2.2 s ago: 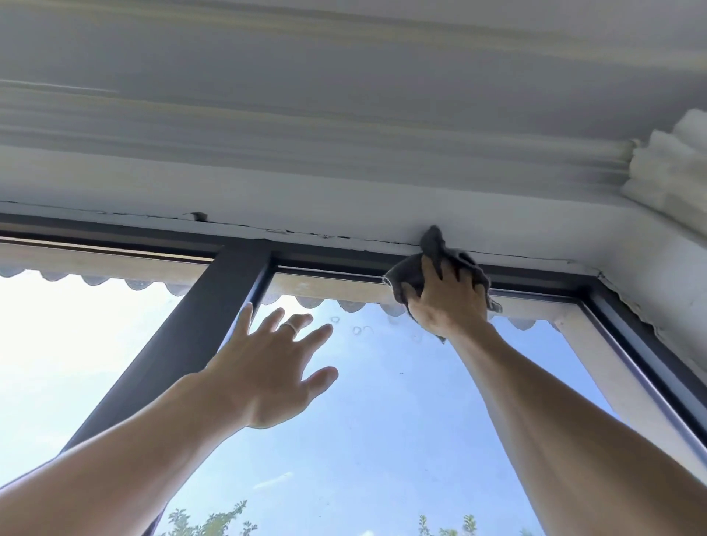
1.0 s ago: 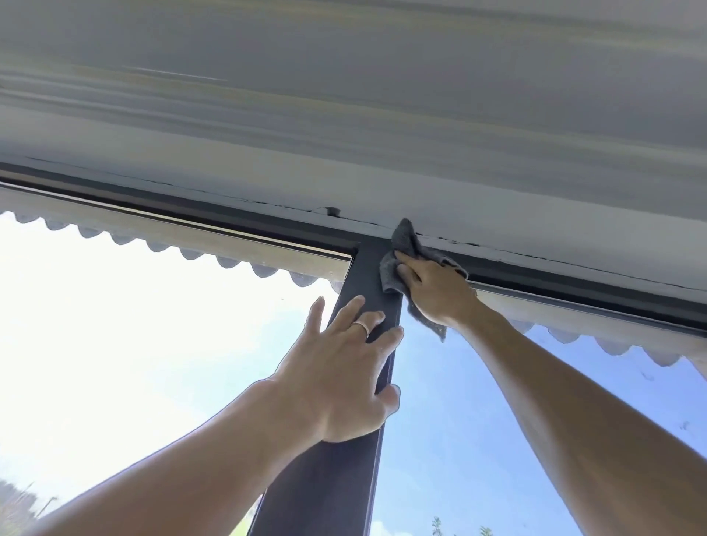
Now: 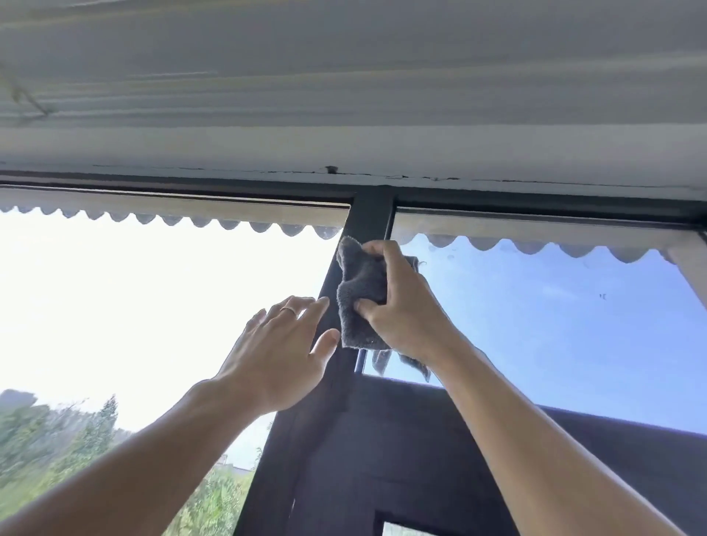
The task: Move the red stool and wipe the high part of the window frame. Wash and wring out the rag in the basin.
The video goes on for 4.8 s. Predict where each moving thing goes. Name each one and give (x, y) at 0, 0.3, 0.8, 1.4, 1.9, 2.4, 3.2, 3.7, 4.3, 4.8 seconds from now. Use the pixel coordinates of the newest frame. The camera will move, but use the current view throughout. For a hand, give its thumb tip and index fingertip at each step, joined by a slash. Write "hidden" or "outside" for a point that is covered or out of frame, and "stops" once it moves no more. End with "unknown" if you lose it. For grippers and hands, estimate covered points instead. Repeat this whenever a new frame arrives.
gray cloth rag: (367, 296) (299, 501) hidden hidden hidden hidden hidden hidden hidden hidden
left hand: (336, 323)/(330, 290) (279, 409)/(306, 360) unknown
right hand: (359, 299)/(359, 243) (268, 477)/(267, 423) unknown

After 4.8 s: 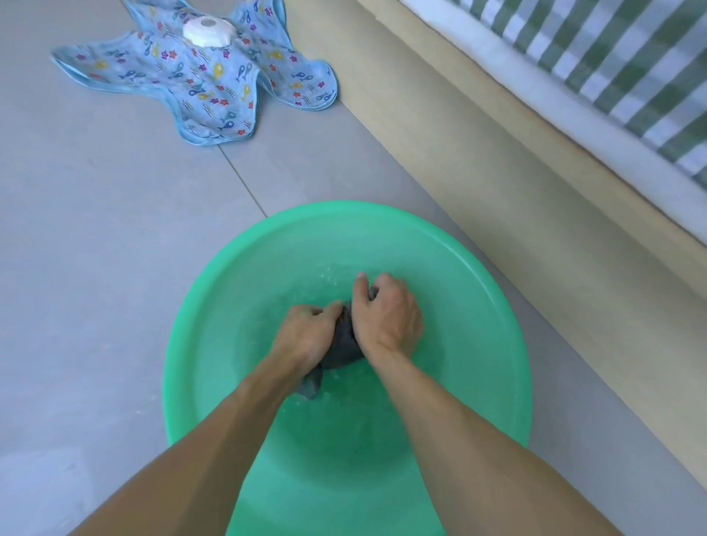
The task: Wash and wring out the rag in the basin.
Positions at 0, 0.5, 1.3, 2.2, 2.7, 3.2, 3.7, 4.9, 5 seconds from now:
gray cloth rag: (340, 340) (331, 354) (341, 335) (330, 354) (348, 294) (338, 317) (352, 325) (368, 309) (372, 324)
left hand: (334, 302)/(332, 334) (333, 302)/(338, 337) (343, 296)/(343, 324) (358, 375)/(356, 354) (360, 333)/(343, 319) (347, 370)/(346, 347) (336, 319)/(335, 305) (372, 364)/(360, 345) (373, 362)/(361, 353)
right hand: (361, 272)/(369, 291) (336, 275)/(350, 312) (365, 270)/(380, 277) (363, 355)/(325, 273) (340, 280)/(346, 280) (364, 350)/(310, 281) (363, 350)/(364, 343) (378, 328)/(356, 292) (385, 325)/(380, 305)

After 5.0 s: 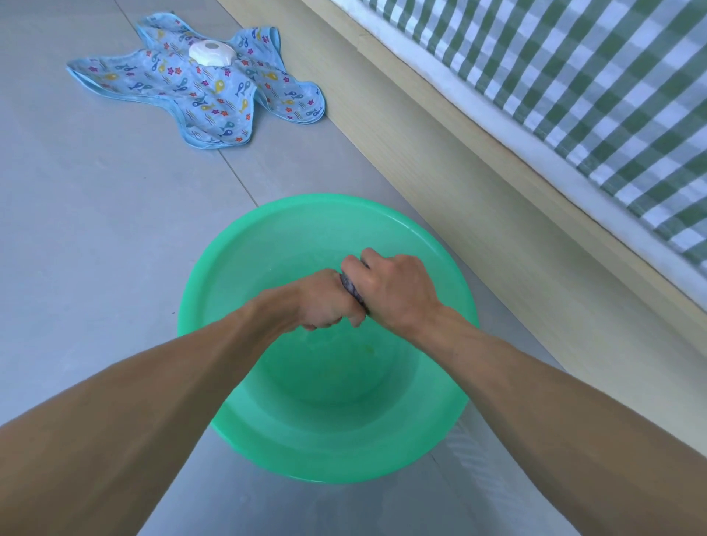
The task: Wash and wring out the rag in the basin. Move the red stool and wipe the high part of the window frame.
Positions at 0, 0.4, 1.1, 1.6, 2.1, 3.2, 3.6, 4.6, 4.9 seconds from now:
gray cloth rag: (351, 288) (338, 305) (334, 284) (337, 273) (313, 206) hidden hidden hidden hidden
left hand: (352, 320)/(342, 308) (329, 301)/(322, 296) (335, 312)/(325, 267) (340, 277)/(322, 261) (247, 251)/(197, 226) unknown
right hand: (363, 292)/(358, 274) (353, 300)/(345, 288) (336, 311)/(339, 284) (328, 256)/(330, 273) (380, 172)/(365, 147) unknown

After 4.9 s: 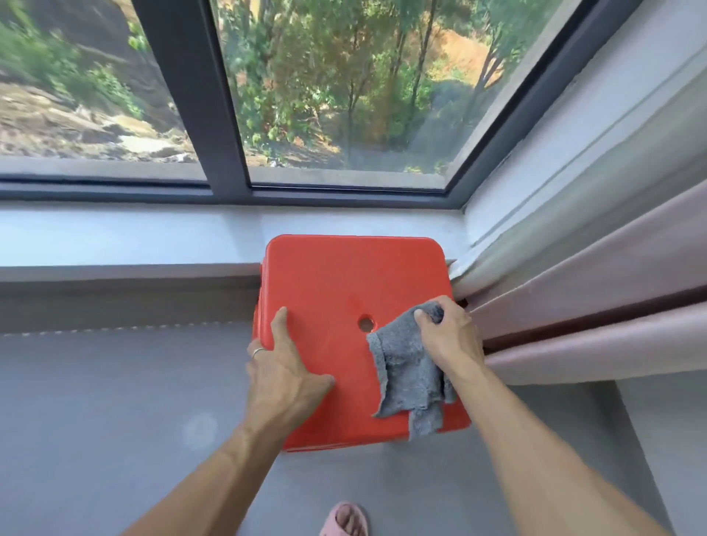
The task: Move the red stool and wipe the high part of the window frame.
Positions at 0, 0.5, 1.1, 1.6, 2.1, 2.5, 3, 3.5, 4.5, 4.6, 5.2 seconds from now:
gray cloth rag: (409, 368) (267, 394) outside hidden hidden hidden hidden hidden hidden hidden hidden
red plastic stool: (360, 337) (237, 355) outside hidden hidden hidden hidden hidden hidden hidden hidden
left hand: (332, 376)/(282, 305) (163, 404)/(93, 337) outside unknown
right hand: (419, 308)/(425, 313) (284, 321)/(290, 320) outside unknown

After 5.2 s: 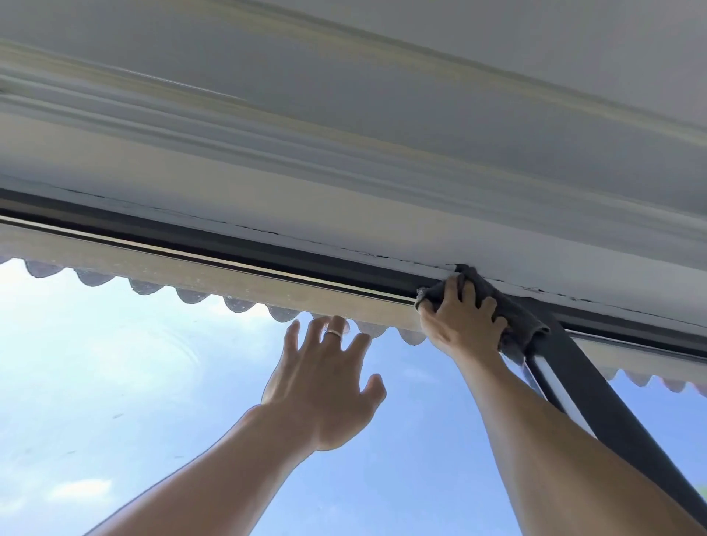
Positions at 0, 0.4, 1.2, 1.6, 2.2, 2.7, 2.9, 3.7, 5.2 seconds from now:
gray cloth rag: (481, 307) (431, 295) (401, 293) (356, 287) (274, 270) (264, 271) (154, 251) (73, 233) (72, 239)
left hand: (377, 367)/(367, 330) (323, 352)/(326, 309) (190, 342)/(222, 304) (137, 341)/(167, 290) (88, 326)/(106, 283) outside/(28, 270) outside outside outside
right hand: (427, 295)/(451, 273) (386, 297)/(405, 275) (357, 289)/(375, 262) (311, 277)/(336, 255) (223, 274)/(253, 240) (205, 257)/(250, 238) (96, 250)/(135, 219) (5, 235)/(44, 199) (37, 266)/(36, 233)

